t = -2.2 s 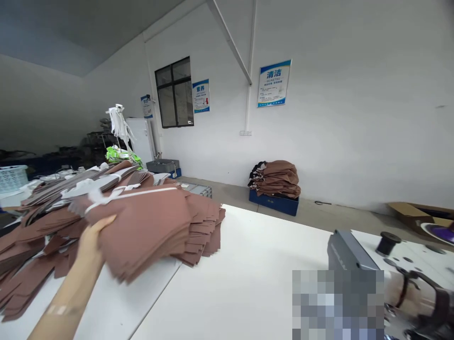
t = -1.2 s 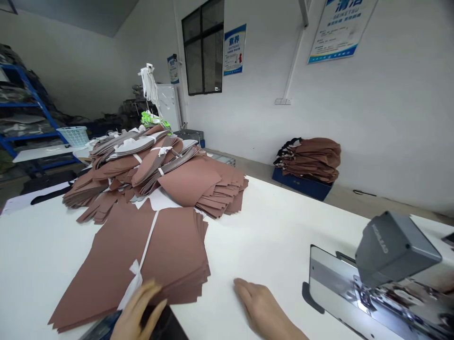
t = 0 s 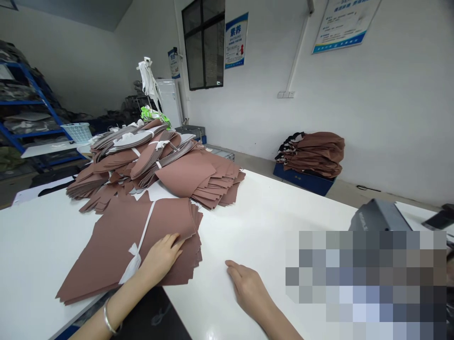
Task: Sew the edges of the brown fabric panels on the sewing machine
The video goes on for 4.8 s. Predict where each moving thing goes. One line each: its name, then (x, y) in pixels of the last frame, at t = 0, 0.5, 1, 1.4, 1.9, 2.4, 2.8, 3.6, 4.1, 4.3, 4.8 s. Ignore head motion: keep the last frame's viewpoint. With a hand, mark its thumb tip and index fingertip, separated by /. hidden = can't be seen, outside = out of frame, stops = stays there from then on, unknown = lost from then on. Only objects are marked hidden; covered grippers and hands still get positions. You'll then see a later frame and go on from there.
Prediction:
left hand: (176, 248)/(182, 242) (169, 248)/(191, 243) (180, 258)/(185, 244) (172, 242)/(179, 239) (166, 235)/(170, 236) (170, 243)/(179, 232) (177, 256)/(182, 236) (170, 251)/(179, 240) (170, 249)/(180, 239) (172, 250)/(181, 239) (174, 255)/(182, 245)
right hand: (239, 276)/(228, 271) (238, 275)/(227, 271) (239, 276)/(227, 271) (232, 268)/(225, 272) (198, 251)/(191, 249) (191, 245)/(188, 241) (184, 246)/(184, 248) (185, 249)/(187, 254) (184, 267)/(186, 259) (185, 262)/(186, 261) (186, 254)/(189, 259)

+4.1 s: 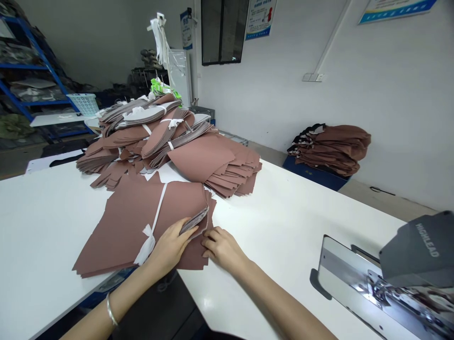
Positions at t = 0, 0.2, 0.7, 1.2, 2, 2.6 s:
left hand: (187, 235)/(197, 226) (189, 237)/(199, 226) (191, 242)/(199, 232) (182, 230)/(193, 219) stops
right hand: (200, 254)/(202, 246) (201, 250)/(202, 248) (203, 242)/(205, 247) (199, 250)/(207, 248) (201, 250)/(205, 253) (200, 254)/(201, 247)

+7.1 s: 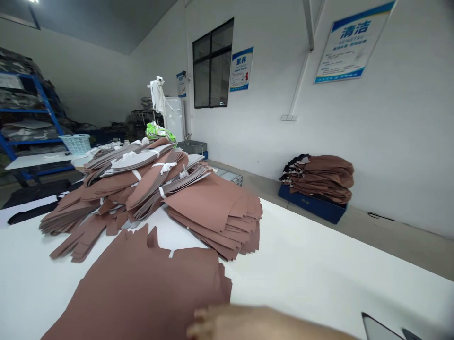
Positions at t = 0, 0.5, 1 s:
right hand: outside (213, 220)/(211, 217) (226, 213)/(224, 210)

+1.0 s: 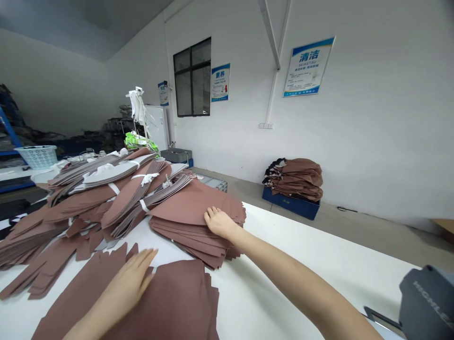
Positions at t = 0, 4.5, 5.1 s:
left hand: (149, 270)/(156, 254) (113, 260)/(124, 241) (187, 208)/(195, 208)
right hand: (209, 221)/(207, 218) (205, 216)/(206, 209) (202, 232)/(208, 220)

